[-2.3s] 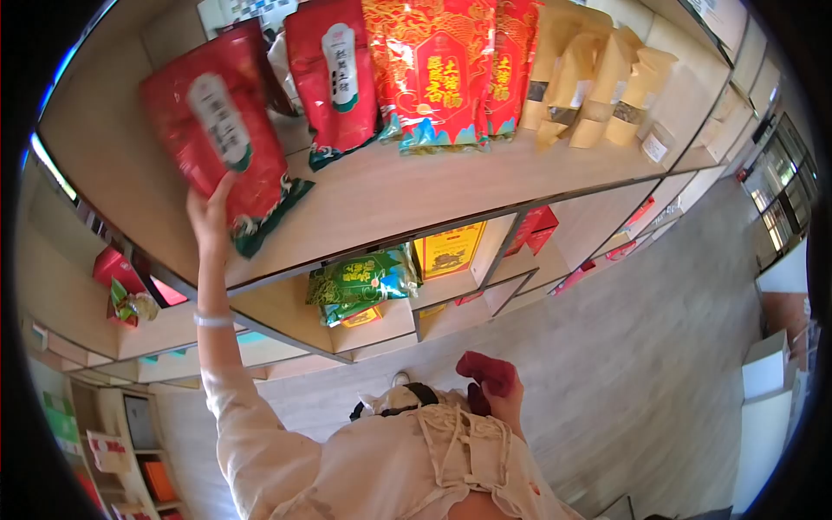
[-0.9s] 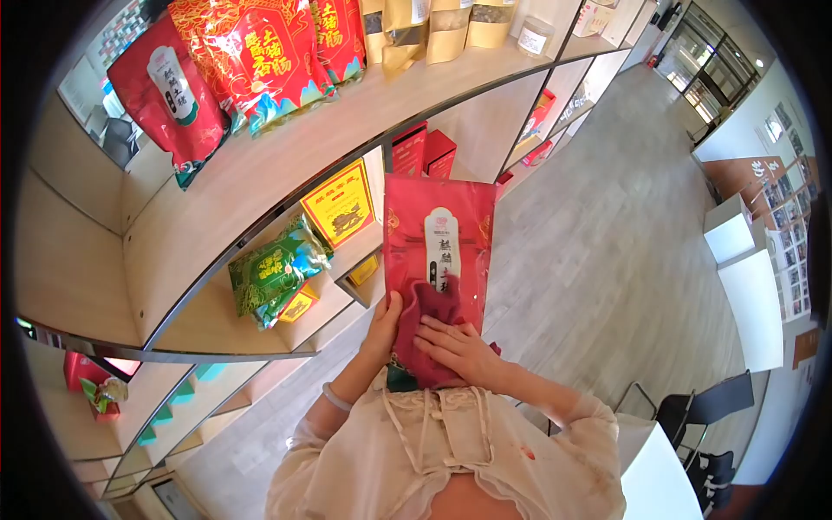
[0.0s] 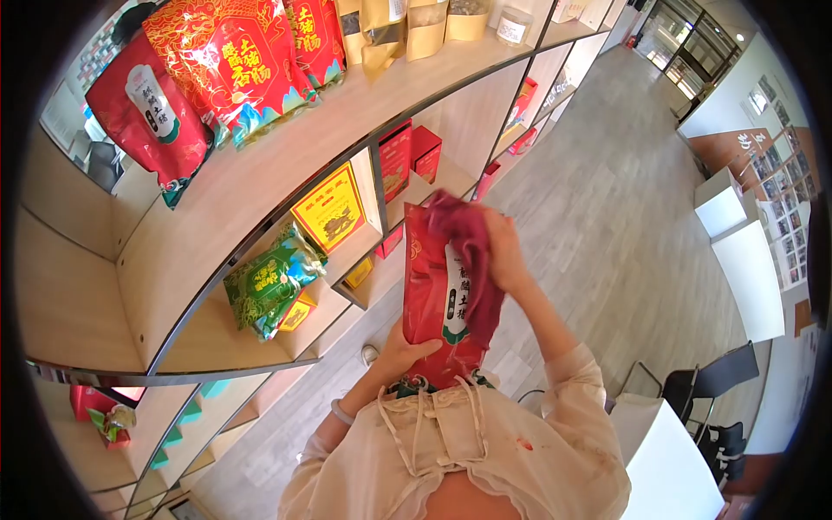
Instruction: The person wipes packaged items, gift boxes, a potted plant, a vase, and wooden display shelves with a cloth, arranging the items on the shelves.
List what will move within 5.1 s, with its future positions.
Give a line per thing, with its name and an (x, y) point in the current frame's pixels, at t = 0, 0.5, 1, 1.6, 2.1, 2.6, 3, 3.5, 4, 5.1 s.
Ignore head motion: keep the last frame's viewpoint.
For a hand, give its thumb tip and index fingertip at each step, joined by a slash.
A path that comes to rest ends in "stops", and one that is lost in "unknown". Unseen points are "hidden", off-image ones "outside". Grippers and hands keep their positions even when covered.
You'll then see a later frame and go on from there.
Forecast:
maroon cleaning cloth: (468, 253) (440, 313) (484, 307) (470, 302) (445, 301) (420, 285) (447, 306) (462, 287) (373, 296) (382, 304)
red pouch with white label: (442, 292) (452, 267) (435, 274) (407, 256) (365, 276) (379, 274) (391, 272) (315, 264) (52, 270) (78, 206)
left hand: (443, 344)/(431, 305) (438, 335)/(427, 299) (416, 317)/(409, 289) (437, 340)/(415, 267) (399, 313)/(402, 287) unknown
right hand: (472, 244)/(473, 212) (442, 319)/(434, 307) (479, 299)/(466, 278) (454, 323)/(462, 302) (448, 326)/(451, 282) (442, 305)/(447, 265) (419, 339)/(440, 286) (418, 341)/(420, 275) (366, 318)/(374, 283) (377, 314)/(381, 304)

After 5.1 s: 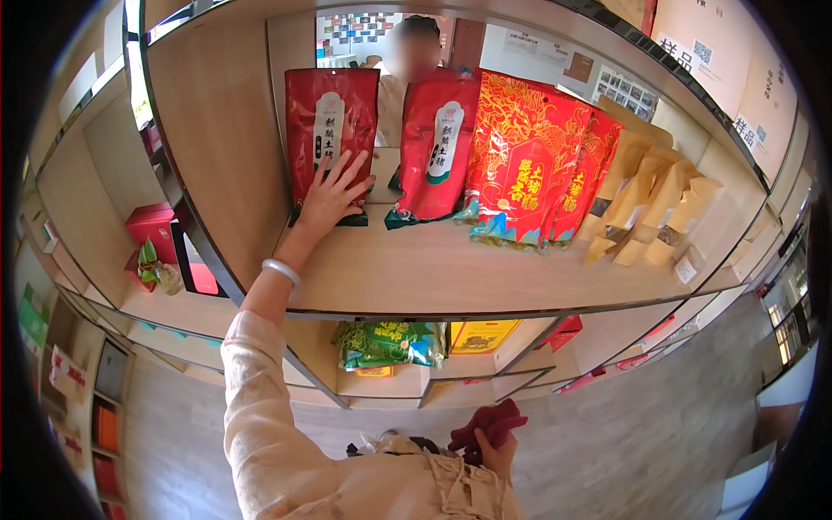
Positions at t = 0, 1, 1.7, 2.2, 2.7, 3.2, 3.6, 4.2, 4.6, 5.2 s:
maroon cleaning cloth: (486, 426) (494, 439) (487, 443) (489, 454) (491, 452) (533, 421) (524, 415) (511, 443) (569, 412) (570, 441)
green dragon-pattern pouch: (387, 343) (387, 343) (387, 343) (391, 346) (395, 343) (446, 395) (520, 433) (532, 407) (520, 423) (526, 428)
left hand: (358, 215)/(374, 178) (418, 184)/(388, 143) (403, 347)/(403, 353) (400, 341)/(386, 353) (386, 343)/(386, 337) (409, 413)/(426, 412) (470, 430)/(483, 435) (483, 416)/(503, 428) (478, 420)/(492, 431) (502, 458)/(511, 435)
right hand: (478, 430)/(485, 425) (484, 444)/(493, 437) (483, 441)/(491, 435) (484, 453)/(496, 446) (489, 450)/(498, 442) (501, 437)/(512, 423) (508, 439)/(524, 411) (517, 462)/(522, 449) (556, 431)/(571, 413) (547, 449)/(563, 436)

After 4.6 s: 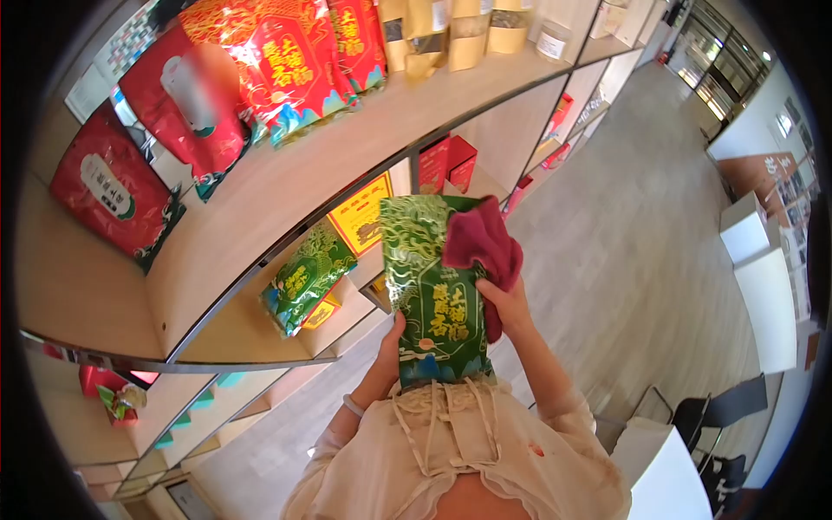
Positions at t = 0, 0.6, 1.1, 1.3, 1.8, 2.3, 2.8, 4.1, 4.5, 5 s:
maroon cleaning cloth: (485, 251) (511, 279) (481, 293) (466, 308) (459, 319) (459, 319) (449, 318) (439, 325) (444, 327) (434, 303)
green dragon-pattern pouch: (437, 292) (435, 293) (187, 229) (130, 162) (176, 114) (183, 113) (185, 111) (194, 115) stops
green dragon-pattern pouch: (308, 277) (308, 277) (308, 277) (308, 277) (308, 277) (308, 277) (308, 277) (308, 277) (303, 296) (270, 327)
left hand: (401, 312)/(427, 311) (446, 338)/(444, 305) (297, 287)/(271, 261) (195, 199)/(176, 190) (201, 140)/(185, 129) (217, 168)/(178, 160) (231, 199)/(206, 184) (316, 289)/(326, 291) (312, 285)/(315, 289) (287, 338)/(287, 325)
right hand: (482, 280)/(489, 250) (490, 300)/(502, 276) (487, 296)/(494, 275) (466, 311)/(467, 298) (454, 324)/(459, 309) (453, 323)/(457, 309) (443, 321)/(444, 310) (439, 335)/(443, 314) (444, 336)/(451, 314) (431, 317)/(433, 297)

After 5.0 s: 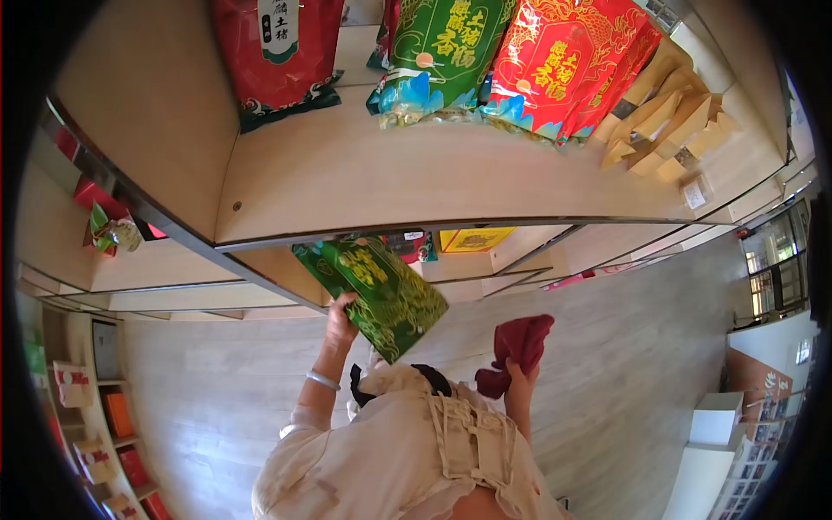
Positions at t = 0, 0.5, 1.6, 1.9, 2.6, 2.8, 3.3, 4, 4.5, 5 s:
maroon cleaning cloth: (517, 348) (474, 324) (548, 387) (551, 400) (507, 381) (552, 398) (523, 353) (580, 342) (568, 389) (483, 413)
green dragon-pattern pouch: (374, 289) (475, 362) (599, 377) (600, 372) (660, 380) (618, 375) hidden hidden hidden hidden
left hand: (353, 294)/(357, 281) (453, 349)/(461, 334) (487, 357)/(503, 341) (489, 359)/(501, 333) (534, 323)/(559, 341) (514, 325)/(535, 330) unknown
right hand: (509, 359)/(517, 342) (475, 347)/(493, 313) (547, 374)/(543, 353) (537, 397)/(550, 378) (491, 415)/(499, 390) (542, 417)/(552, 390) (482, 389)/(493, 367) (536, 368)/(555, 349) (577, 391)/(584, 375) (482, 439)/(480, 413)

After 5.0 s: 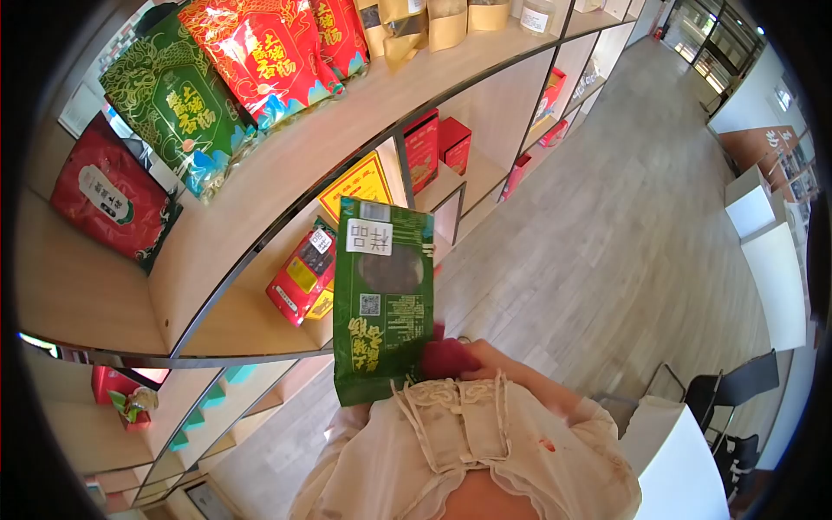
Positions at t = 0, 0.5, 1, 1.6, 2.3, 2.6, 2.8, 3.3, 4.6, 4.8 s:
maroon cleaning cloth: (446, 357) (399, 267) (387, 333) (410, 330) (443, 326) (375, 307) (353, 257) (347, 201) (338, 208) (338, 207)
green dragon-pattern pouch: hidden hidden hidden (399, 290) (395, 233) (239, 219) (83, 254) (98, 196) (126, 171) (130, 171)
right hand: (461, 382)/(445, 358) (407, 334)/(396, 311) (451, 356)/(447, 346) (459, 293)/(444, 266) (440, 279)/(429, 235) (366, 250)/(357, 214) (345, 197)/(336, 171) (323, 152)/(332, 152) stops

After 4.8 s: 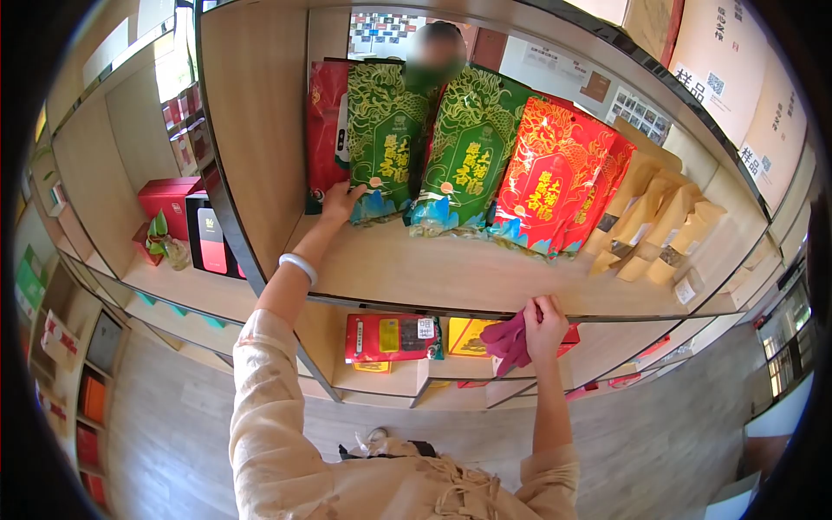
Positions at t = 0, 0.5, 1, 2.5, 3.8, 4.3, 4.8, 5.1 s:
maroon cleaning cloth: (508, 341) (507, 340) (478, 457) (456, 411) (542, 442) (507, 442) (506, 431) (534, 432)
green dragon-pattern pouch: (385, 140) (390, 160) stops
red pouch with white label: (393, 337) (393, 337) (393, 337) (454, 368) (536, 406) (501, 389) hidden hidden
left hand: (366, 185)/(357, 190) (349, 208)/(338, 193) (381, 383)/(379, 382) (436, 385)/(445, 383) (503, 423)/(504, 394) (478, 400)/(503, 405) unknown
right hand: (532, 302)/(535, 304) (519, 321)/(532, 312) (494, 458)/(497, 450) (446, 443)/(446, 421) (516, 439)/(541, 428) (483, 473)/(486, 456) (483, 465)/(485, 448) (521, 459)/(525, 445)

